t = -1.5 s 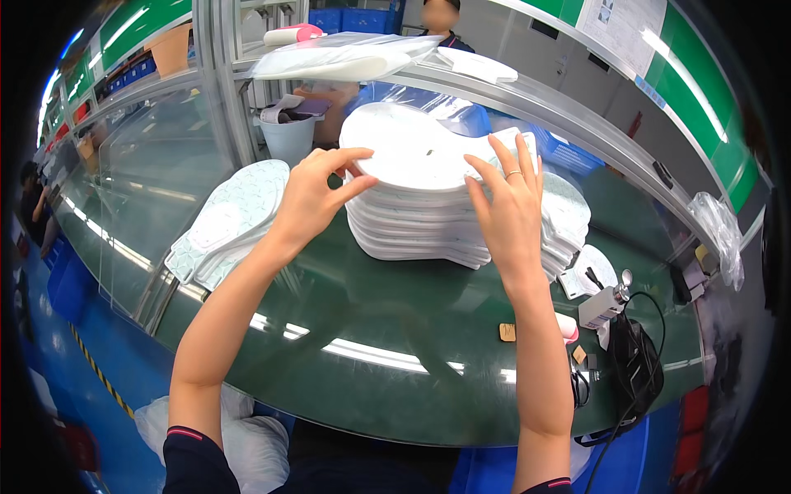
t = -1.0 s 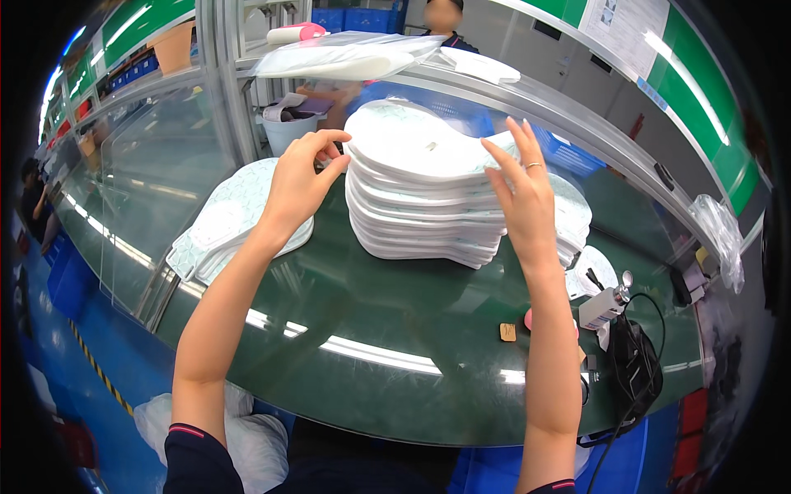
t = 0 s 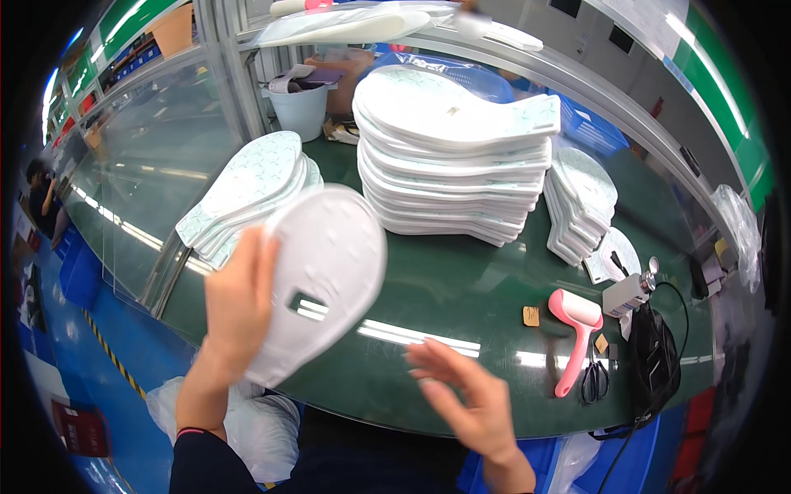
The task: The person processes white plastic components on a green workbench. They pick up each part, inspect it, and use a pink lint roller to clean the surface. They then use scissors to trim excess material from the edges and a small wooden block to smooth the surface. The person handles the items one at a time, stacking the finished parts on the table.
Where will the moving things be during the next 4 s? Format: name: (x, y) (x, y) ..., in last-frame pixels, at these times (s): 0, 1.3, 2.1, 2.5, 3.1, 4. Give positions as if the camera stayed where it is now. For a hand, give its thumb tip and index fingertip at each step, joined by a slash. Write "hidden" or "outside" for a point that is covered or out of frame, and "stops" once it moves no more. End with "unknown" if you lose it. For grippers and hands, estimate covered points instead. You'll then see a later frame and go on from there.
white pad with green leaf pattern: (315, 282) (503, 370) (465, 363) (457, 348) (448, 336) (541, 307)
left hand: (269, 245)/(268, 234) (387, 417)/(408, 383) (347, 401)/(355, 377) (323, 385)/(331, 353) (299, 370)/(316, 321) (412, 438)/(455, 409)
right hand: (424, 389)/(427, 339) (563, 417)/(600, 372) (589, 403)/(563, 352) (599, 389)/(567, 336) (595, 401)/(533, 359) (663, 277)/(610, 213)

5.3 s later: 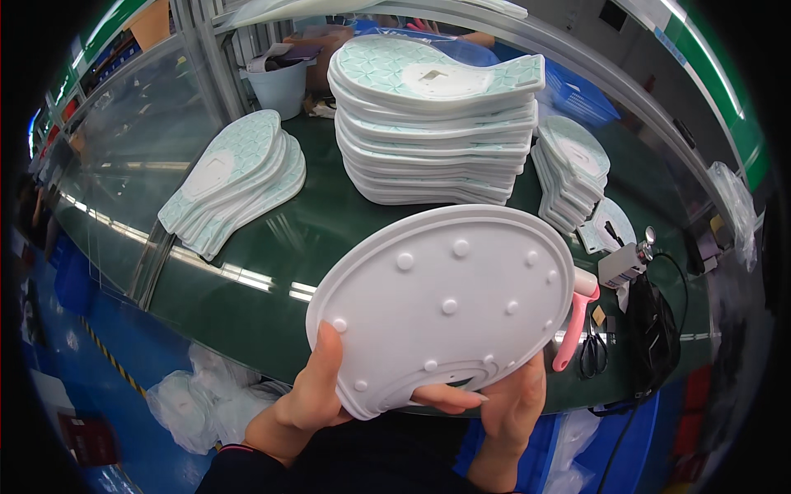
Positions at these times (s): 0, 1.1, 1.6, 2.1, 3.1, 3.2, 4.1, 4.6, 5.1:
white pad with green leaf pattern: (439, 315) (453, 319) (514, 286) (500, 294) (437, 377) (440, 379) (443, 383) (445, 370) (439, 377)
left hand: (314, 309)/(419, 272) (306, 315)/(325, 253) (413, 473)/(433, 387) (413, 438)/(450, 404) (402, 408)/(396, 388) (399, 412)/(392, 387) (395, 431)/(387, 383) (408, 420)/(394, 349) (398, 425)/(386, 353)
right hand: (525, 379)/(519, 309) (540, 373)/(492, 320) (665, 251)/(586, 179) (611, 252)/(559, 194) (509, 370)/(511, 331) (521, 375)/(522, 339) (460, 406)/(482, 375) (507, 370)/(523, 350) (485, 389)/(503, 363)

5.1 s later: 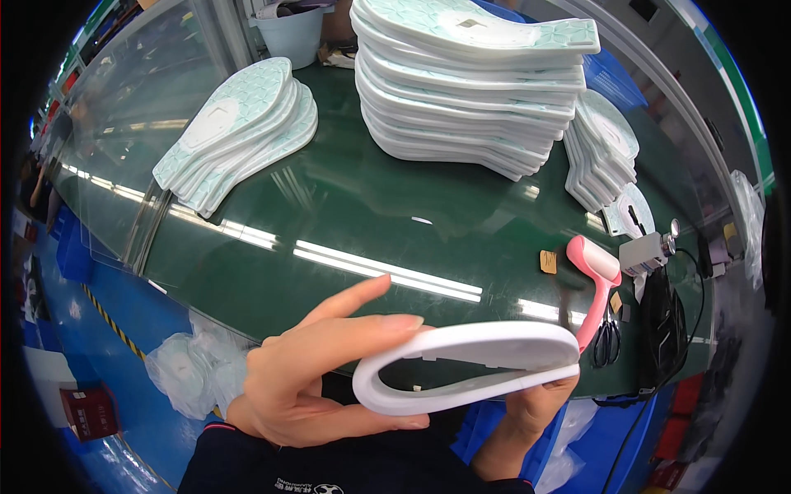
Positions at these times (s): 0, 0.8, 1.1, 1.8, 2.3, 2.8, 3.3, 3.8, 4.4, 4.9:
white pad with green leaf pattern: (467, 364) (474, 350) (468, 371) (428, 345) (405, 355) (422, 330) (492, 365) (489, 380) (463, 375) (479, 425)
pink lint roller: (599, 279) (599, 279) (595, 273) (650, 274) (525, 322) (595, 311) (623, 284) (621, 250) (593, 259) (593, 259)
left hand: (421, 423)/(417, 341) (434, 407)/(440, 369) (420, 386)/(420, 366) (407, 343)/(403, 322) (398, 347)/(402, 326) (421, 354)/(424, 332) (431, 404)/(444, 370) (403, 395)/(429, 371) (426, 393)/(416, 359) (431, 449)/(449, 415)
right hand: (510, 376)/(530, 348) (538, 333)/(518, 297) (584, 298)/(608, 273) (652, 323)/(635, 312) (550, 371)/(567, 323) (643, 349)/(605, 316) (665, 349)/(636, 305) (634, 275)/(614, 269) (605, 340)/(620, 327) (604, 355)/(619, 327)

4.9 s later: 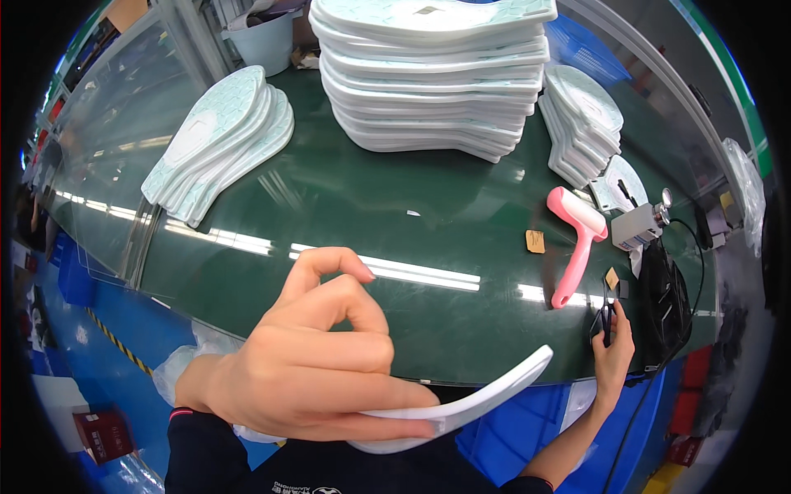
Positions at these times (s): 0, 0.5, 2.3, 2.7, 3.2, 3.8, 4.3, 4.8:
white pad with green leaf pattern: (457, 410) (477, 384) hidden (477, 412) stops
black scissors: (606, 315) (602, 373) (524, 415) (522, 415) (519, 415) (514, 418) (511, 417) (533, 415)
left hand: (410, 436)/(422, 400) (417, 418)/(438, 390) unknown
right hand: (603, 334)/(617, 303) (573, 386)/(602, 357) (518, 433)/(516, 413) (517, 432)/(514, 415) (516, 433)/(511, 415) (522, 440)/(521, 428) (512, 437)/(503, 415) (531, 430)/(533, 409)

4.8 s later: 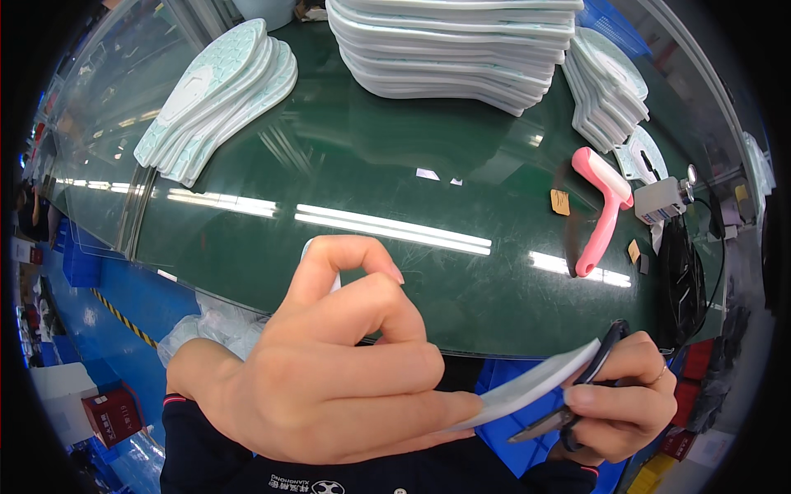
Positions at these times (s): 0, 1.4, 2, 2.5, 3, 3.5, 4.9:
white pad with green leaf pattern: (507, 398) (472, 297) (416, 259) (432, 288) (458, 321) (463, 339) (444, 316)
black scissors: (572, 404) (618, 294) stops
left hand: (437, 426)/(459, 402) (417, 310)/(388, 283) (387, 349)/(380, 329) (384, 309)/(369, 296) (419, 410)/(385, 267) (424, 399)/(400, 300) (417, 394)/(428, 372)
right hand: (562, 418)/(570, 396) (588, 303)/(566, 311) (487, 294)/(476, 231) (517, 350)/(510, 302) (502, 371)/(581, 291) (497, 364)/(548, 303) (487, 331)/(499, 285)

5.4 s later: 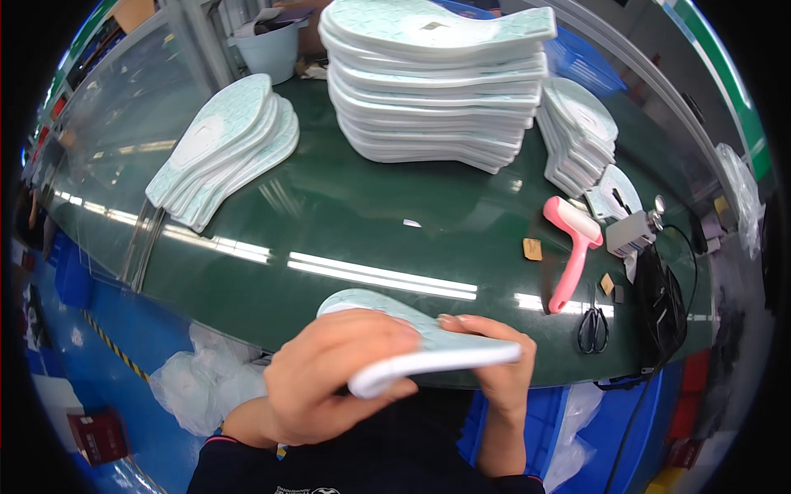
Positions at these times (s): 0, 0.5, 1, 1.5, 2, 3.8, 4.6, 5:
white pad with green leaf pattern: (414, 336) (401, 321) (388, 334) (388, 338) (387, 338) (413, 349) (430, 365) (431, 360)
small tan wooden block: (533, 249) (533, 250) (508, 258) (506, 260) (497, 269) (485, 443) (482, 444) (461, 437)
left hand: (406, 372)/(401, 344) (388, 347)/(397, 333) (398, 392)/(410, 375) (393, 392)/(407, 377) (387, 402)/(406, 374) (423, 398)/(438, 378) (426, 397)/(445, 386) (421, 390)/(450, 382)
right hand: (452, 350)/(453, 317) (534, 259)/(549, 241) (516, 266)/(522, 247) (511, 269)/(522, 255) (507, 272)/(519, 259) (451, 415)/(496, 413) (444, 421)/(487, 424) (440, 421)/(483, 422)

